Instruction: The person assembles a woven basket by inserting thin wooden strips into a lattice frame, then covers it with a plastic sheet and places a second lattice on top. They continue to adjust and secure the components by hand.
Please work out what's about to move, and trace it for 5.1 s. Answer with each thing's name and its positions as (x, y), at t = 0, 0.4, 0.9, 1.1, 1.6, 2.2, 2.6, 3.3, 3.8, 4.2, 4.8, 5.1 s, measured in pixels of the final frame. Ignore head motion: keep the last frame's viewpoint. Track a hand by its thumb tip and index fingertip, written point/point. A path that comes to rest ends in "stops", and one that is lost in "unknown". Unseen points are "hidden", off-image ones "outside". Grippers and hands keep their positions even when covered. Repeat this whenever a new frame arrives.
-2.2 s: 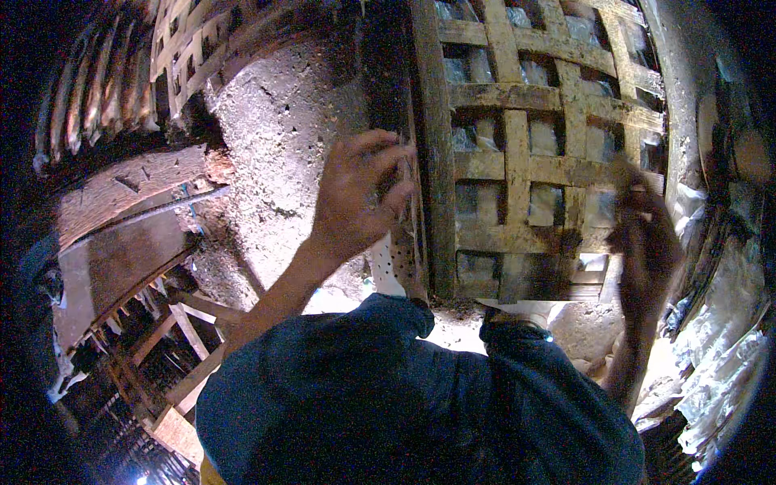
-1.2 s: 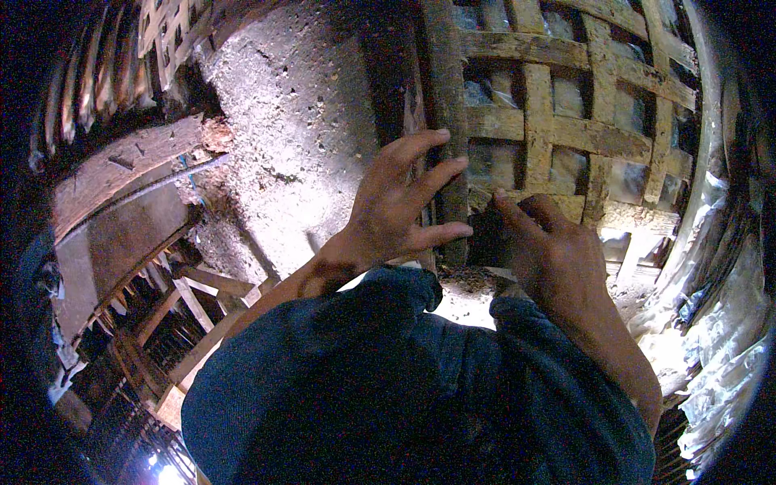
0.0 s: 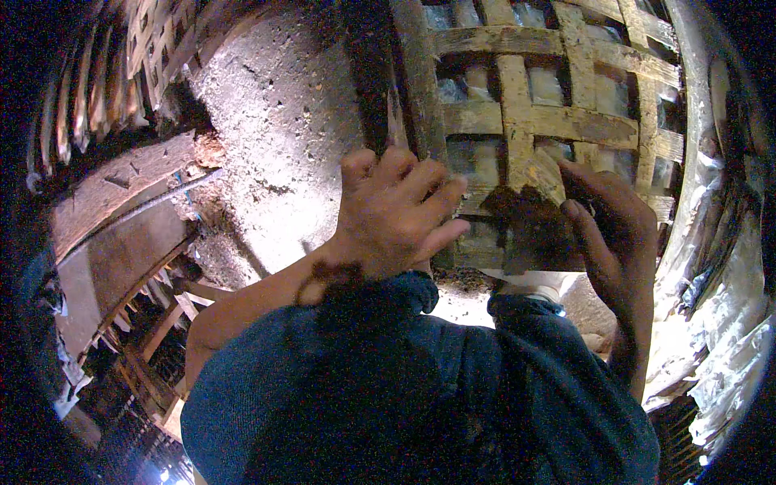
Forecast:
short wooden strip: (548, 177) (552, 170) (667, 137) (713, 174) (678, 226) (678, 226) (678, 226) (678, 226) (678, 226) hidden hidden hidden
clear plastic sheet: hidden hidden hidden hidden (658, 342) (649, 363) (654, 351) hidden hidden outside (586, 51) (580, 33)
left hand: (457, 230)/(463, 187) (451, 224)/(453, 216) (358, 128)/(351, 139) (271, 138)/(263, 147) (239, 108)/(231, 100) (234, 35)/(218, 16) (275, 9)/outside unknown
right hand: (577, 204)/(568, 165) (579, 200)/(571, 160) (671, 178)/(674, 149) (720, 206)/(723, 187) (631, 274)/(653, 273) (649, 345)/(662, 346) (640, 330)/(643, 330) unknown

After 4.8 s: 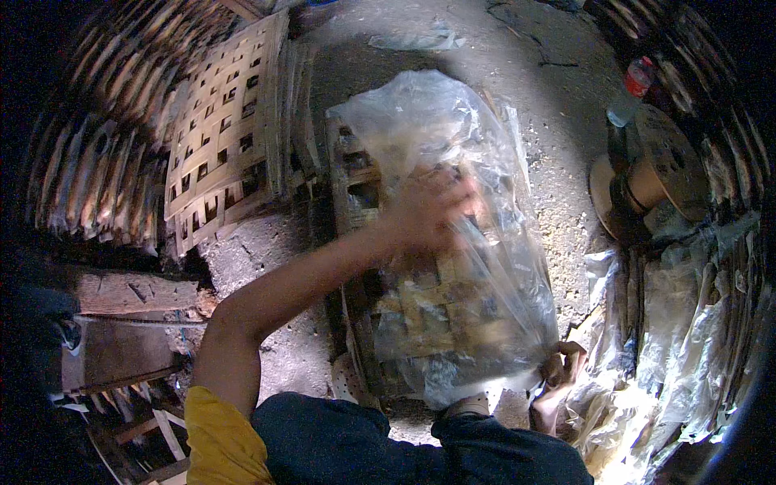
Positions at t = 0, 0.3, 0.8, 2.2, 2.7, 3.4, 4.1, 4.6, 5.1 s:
clear plastic sheet: (455, 242) (444, 236) (450, 232) (453, 212) (458, 227) (437, 233) (427, 226) stops
left hand: (456, 241)/(470, 202) (402, 169)/(394, 139) (425, 134)/(421, 110) (378, 83)/(386, 90) (365, 80)/(367, 77) (373, 95)/(375, 82) (462, 258)/(483, 223) (418, 150)/(424, 118) (328, 128)/(312, 89)
right hand: (544, 356)/(554, 346) (541, 344)/(554, 335) (538, 344)/(557, 332) (460, 387)/(456, 356) (427, 377)/(444, 346) (412, 387)/(408, 374) (471, 333)/(495, 291) (476, 333)/(506, 292) (473, 337)/(503, 293)

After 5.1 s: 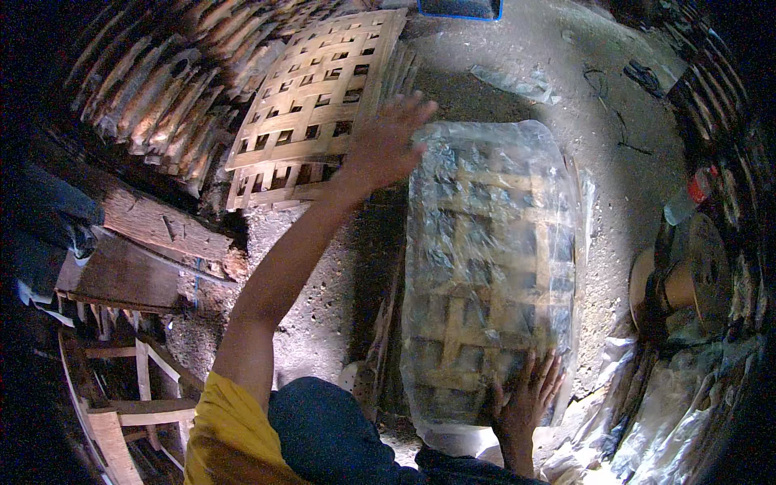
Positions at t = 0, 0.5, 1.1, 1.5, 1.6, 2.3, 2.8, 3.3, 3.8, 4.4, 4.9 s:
clear plastic sheet: (489, 267) (509, 270) (508, 269) (503, 273) (467, 431) stops
woven wooden lattice panel: (315, 91) (308, 91) (280, 16) (225, 22) (234, 19) outside (480, 50) (564, 160) (599, 230) (497, 260) (491, 276)
left hand: (427, 144)/(423, 101) (344, 163)/(332, 128) (269, 44)/(265, 28) (129, 55)/(140, 43) (122, 65)/(136, 49) outside (192, 36)/(221, 13) (350, 180)/(371, 95) (407, 173)/(435, 172) (421, 191)/(405, 171) (431, 204)/(414, 176)
right hand: (489, 384)/(530, 352) (474, 377)/(527, 350) (458, 392)/(503, 357) (462, 394)/(504, 355) (482, 386)/(526, 349) (581, 346)/(610, 309) (613, 341)/(604, 299) (666, 261)/(672, 226) (685, 323)/(693, 288) (596, 317)/(602, 288) (572, 320)/(588, 291)

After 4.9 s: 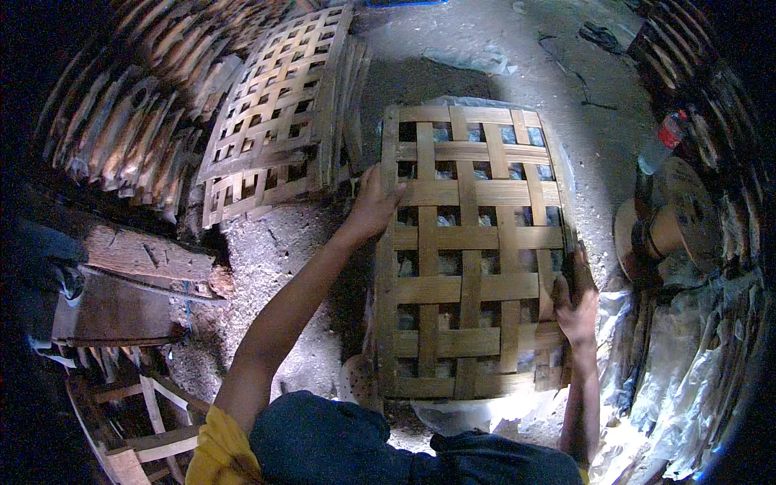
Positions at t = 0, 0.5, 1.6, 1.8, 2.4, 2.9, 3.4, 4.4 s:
yellowish translucent plastic sheet: hidden hidden hidden hidden hidden (604, 454) (604, 454) (624, 431)
left hand: (404, 186)/(384, 162) (403, 162)/(401, 146) (376, 146)/(368, 130) (404, 155)/(396, 141) (408, 145)/(404, 142) (357, 127)/(352, 117) (367, 126)/(358, 127) (339, 127)/(338, 121)
right hand: (563, 279)/(575, 248) (559, 279)/(574, 248) (562, 281)/(571, 250) (564, 278)/(571, 251) (566, 279)/(572, 253) (569, 267)/(583, 246) (579, 373)/(583, 364) (589, 397)/(584, 407)

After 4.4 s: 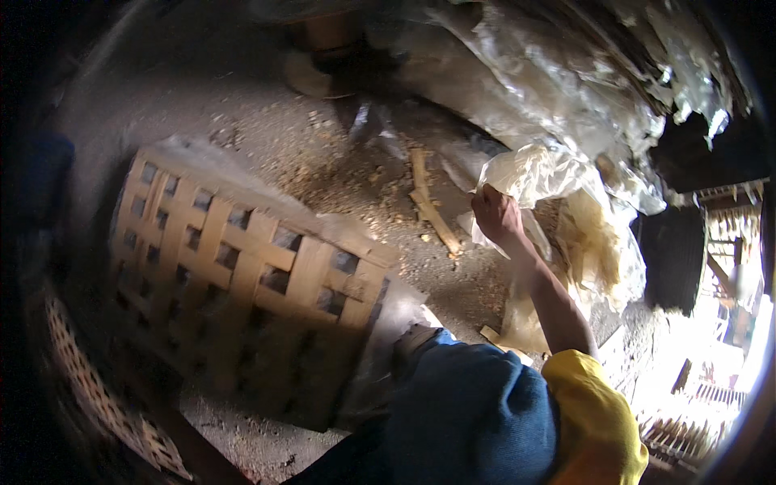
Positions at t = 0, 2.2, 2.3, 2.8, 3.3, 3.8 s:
yellowish translucent plastic sheet: (540, 182) (169, 325) (159, 326) (167, 318) (161, 317) (176, 319)
left hand: (119, 340)/(116, 333) (127, 257)/(108, 245) (144, 250)/(125, 228) (135, 211)/(115, 195) (150, 224)/(133, 205) (271, 381)/(244, 342)
right hand: (475, 196)/(485, 202) (339, 261)/(337, 249) (344, 261)/(342, 250) (346, 261)/(342, 249) (338, 253)/(339, 249) (340, 224)/(330, 197)

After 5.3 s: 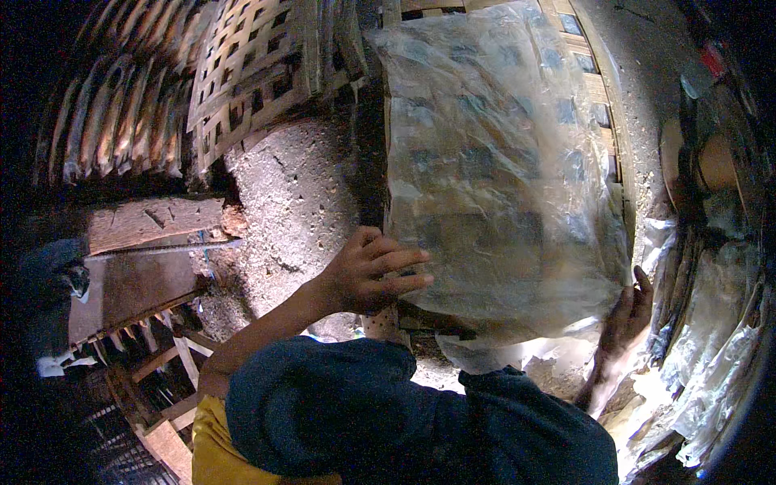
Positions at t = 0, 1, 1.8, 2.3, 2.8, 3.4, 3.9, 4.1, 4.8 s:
yellowish translucent plastic sheet: (503, 176) (515, 172) (510, 152) (507, 138) (507, 138) (515, 150) (506, 150) (516, 148) (517, 149)
woven wooden lattice panel: (249, 55) (249, 55) (249, 55) (249, 55) (249, 55) (210, 31) (142, 42) (127, 65) (127, 63)
left hand: (403, 287)/(425, 279) (422, 260)/(449, 263) (523, 254)/(564, 222) (507, 40)/(513, 2) (470, 20)/outside (312, 31)/(293, 27) (107, 78)/(112, 63) (71, 103)/(73, 82) (130, 106)/(133, 107)
right hand: (632, 282)/(639, 266) (629, 281)/(642, 262) (504, 278)/(538, 230) (503, 285)/(538, 233) (510, 274)/(544, 225) (512, 272)/(544, 222) stops

